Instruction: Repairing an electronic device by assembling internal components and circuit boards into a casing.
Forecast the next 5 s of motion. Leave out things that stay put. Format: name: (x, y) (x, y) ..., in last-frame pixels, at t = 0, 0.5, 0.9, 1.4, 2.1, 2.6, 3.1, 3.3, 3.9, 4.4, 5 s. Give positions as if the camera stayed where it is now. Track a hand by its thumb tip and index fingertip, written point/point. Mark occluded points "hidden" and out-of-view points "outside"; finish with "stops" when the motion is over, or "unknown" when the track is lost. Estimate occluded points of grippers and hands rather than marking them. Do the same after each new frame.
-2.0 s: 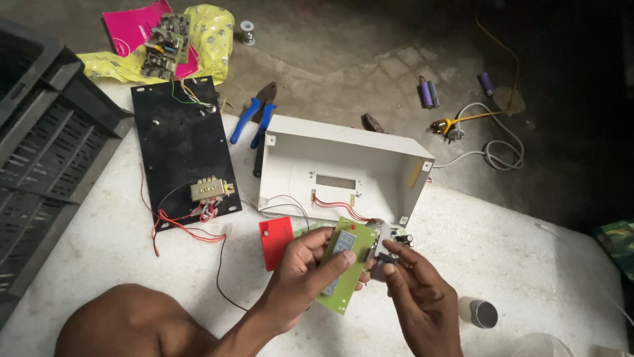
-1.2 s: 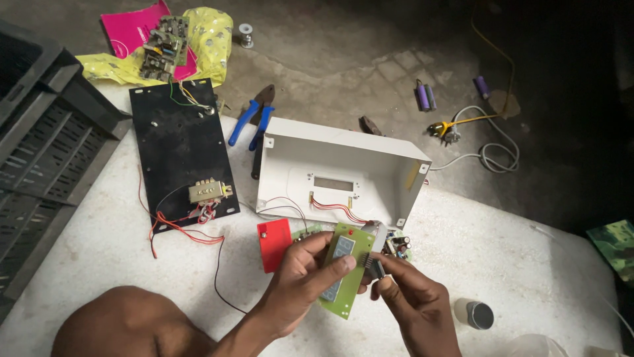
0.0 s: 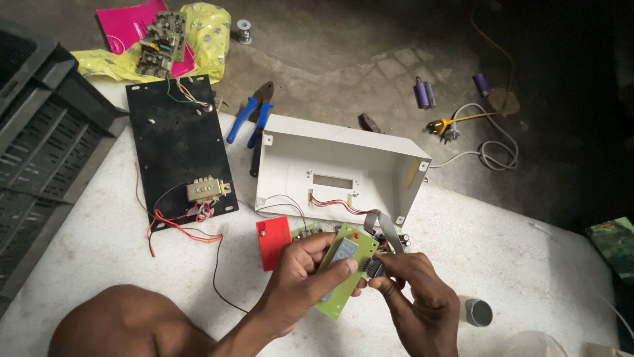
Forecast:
green LED display board: (344, 270) (347, 272) (346, 271) (347, 270) (348, 274) (353, 275) (334, 249) (324, 241) (328, 244) (323, 235) (331, 237)
gray ribbon cable with black connector: (387, 229) (388, 229) (390, 228) (389, 227) (388, 228) (391, 228) (379, 222) (371, 228) stops
left hand: (350, 266)/(362, 249) (356, 268)/(367, 256) (351, 263)/(363, 249) (355, 266)/(365, 254) (354, 259)/(368, 251) (362, 264)/(371, 250) (335, 233)/(349, 217) (320, 223)/(337, 212) (327, 234)/(340, 214) (329, 250)/(321, 200) (334, 267)/(342, 235)
right hand: (371, 280)/(378, 256) (375, 282)/(381, 259) (374, 283)/(381, 258) (376, 284)/(379, 258) (381, 276)/(379, 259) (383, 274)/(382, 269) (389, 265)/(393, 244) (386, 271)/(386, 258) (346, 277)/(345, 253) (394, 270)/(380, 264) (391, 269)/(380, 266)

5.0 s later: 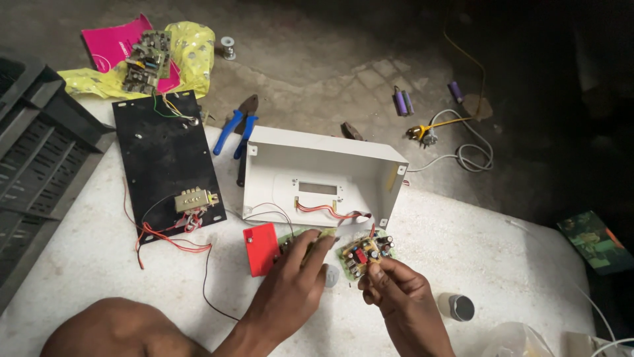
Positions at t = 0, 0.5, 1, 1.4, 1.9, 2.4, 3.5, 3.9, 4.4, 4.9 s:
green LED display board: (317, 241) (305, 232) stops
small circuit board with red transformer: (365, 254) (354, 258) (350, 257) stops
left hand: (321, 271)/(327, 239) (345, 275)/(345, 264) (340, 274)/(341, 263) (340, 275)/(342, 262) (337, 272)/(340, 256) (334, 269)/(336, 252) (340, 278)/(334, 236) stops
right hand: (376, 269)/(365, 268) (364, 275)/(354, 264) (368, 270)/(358, 252) (367, 272)/(358, 255) (366, 273)/(357, 255) (366, 272)/(355, 256) (366, 273)/(365, 242) (366, 274)/(362, 247) stops

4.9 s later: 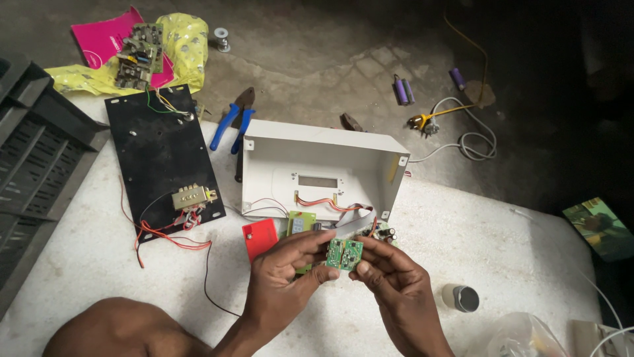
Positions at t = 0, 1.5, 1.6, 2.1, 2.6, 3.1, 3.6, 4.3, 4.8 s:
left hand: (335, 273)/(332, 233) (330, 268)/(328, 232) stops
right hand: (361, 268)/(359, 242) (354, 267)/(353, 232) (353, 270)/(350, 236) (355, 267)/(355, 235) (353, 271)/(352, 236) (356, 271)/(360, 226) (356, 268)/(358, 232) stops

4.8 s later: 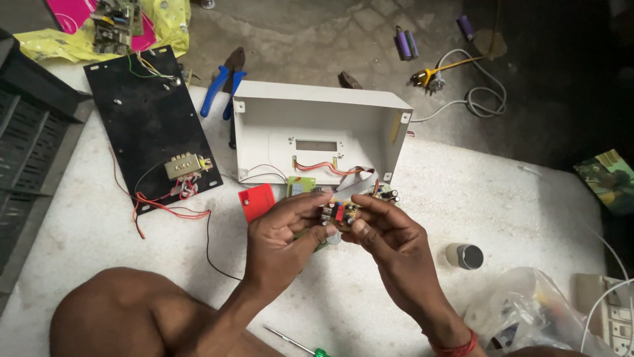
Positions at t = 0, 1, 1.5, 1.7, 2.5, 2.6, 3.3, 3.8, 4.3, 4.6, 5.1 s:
small circuit board with red transformer: (339, 213) (342, 212) (343, 213) (343, 213) (344, 216) (344, 216) (343, 214) (343, 214) (342, 214) (343, 213) (311, 199)
left hand: (330, 229)/(326, 194) (330, 226)/(329, 198) (330, 227)/(329, 200) (329, 226)/(330, 199) (337, 233)/(332, 204) (336, 233)/(333, 204) (336, 233)/(331, 203) (334, 230)/(330, 201) (332, 229)/(330, 202) (331, 228)/(330, 202) (296, 199)/(303, 183)
right hand: (358, 226)/(353, 200) (358, 223)/(354, 201) (356, 226)/(352, 203) (356, 226)/(353, 203) (355, 225)/(349, 203) (355, 225)/(349, 203) (356, 225)/(351, 203) (355, 226)/(352, 206) (355, 226)/(351, 205) (355, 225)/(350, 204) (350, 229)/(345, 210)

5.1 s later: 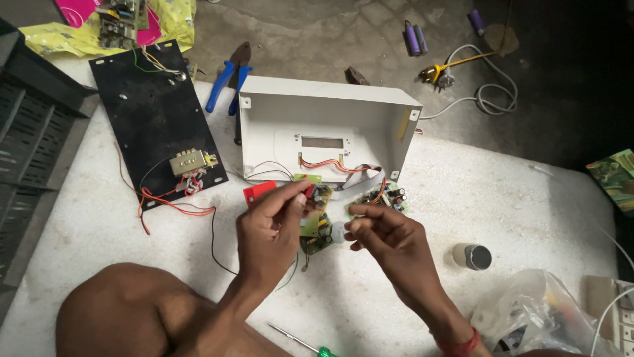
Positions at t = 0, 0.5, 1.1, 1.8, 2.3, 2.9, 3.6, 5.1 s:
green LED display board: (308, 208) (308, 208) (308, 208) (346, 219) (358, 214) (348, 218) (330, 220) (322, 215)
gray ribbon cable with black connector: (358, 187) (358, 187) (358, 187) (375, 194) (375, 189) (366, 191) (370, 194) (363, 196)
small circuit board with red transformer: (316, 197) (291, 187) (283, 191) (289, 191) stops
left hand: (301, 198)/(308, 182) (289, 197)/(293, 181) (325, 239)/(308, 200) (341, 239)/(331, 199) (341, 249)/(331, 207) (340, 229)/(344, 213) (324, 218)/(330, 212) (320, 212)/(331, 213)
right hand: (355, 228)/(350, 209) (329, 261)/(317, 236) (345, 245)/(341, 229) (344, 235)/(351, 206) (352, 221)/(354, 204) (355, 223)/(364, 194) (342, 234)/(348, 205) (339, 238)/(343, 209)

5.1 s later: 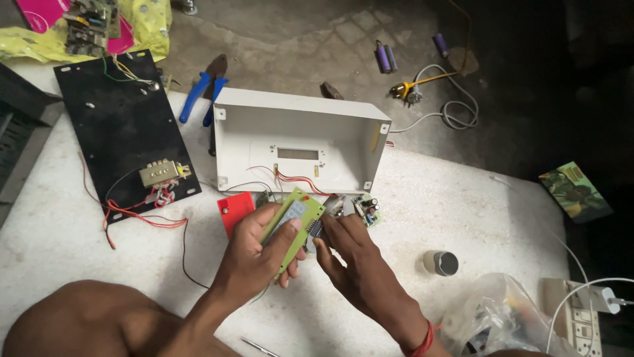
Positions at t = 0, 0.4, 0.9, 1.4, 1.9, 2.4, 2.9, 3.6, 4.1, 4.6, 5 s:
green LED display board: (291, 230) (291, 232) (286, 232) (291, 232) (289, 229) (298, 224) (313, 216) (322, 218) (321, 216) stops
gray ribbon cable with black connector: (337, 206) (336, 208) (333, 207) (335, 206) (330, 202) (338, 196) (335, 194) (330, 192) stops
left hand: (296, 223)/(306, 223) (294, 224)/(305, 219) (293, 225)/(303, 225) (295, 223)/(306, 220) (288, 218)/(300, 223) (289, 219)/(308, 211) (297, 223)/(320, 208) (308, 241)/(282, 179) (298, 226)/(294, 199) (292, 220)/(290, 199) (286, 216)/(290, 198)
right hand: (315, 249)/(318, 219) (313, 247)/(318, 220) (310, 250)/(314, 224) (315, 247)/(321, 219) (316, 239)/(321, 211) (324, 232)/(328, 205) (331, 227)/(338, 198) (346, 218)/(351, 192) (351, 216)/(345, 198) (356, 215)/(347, 200) (359, 212)/(346, 198)

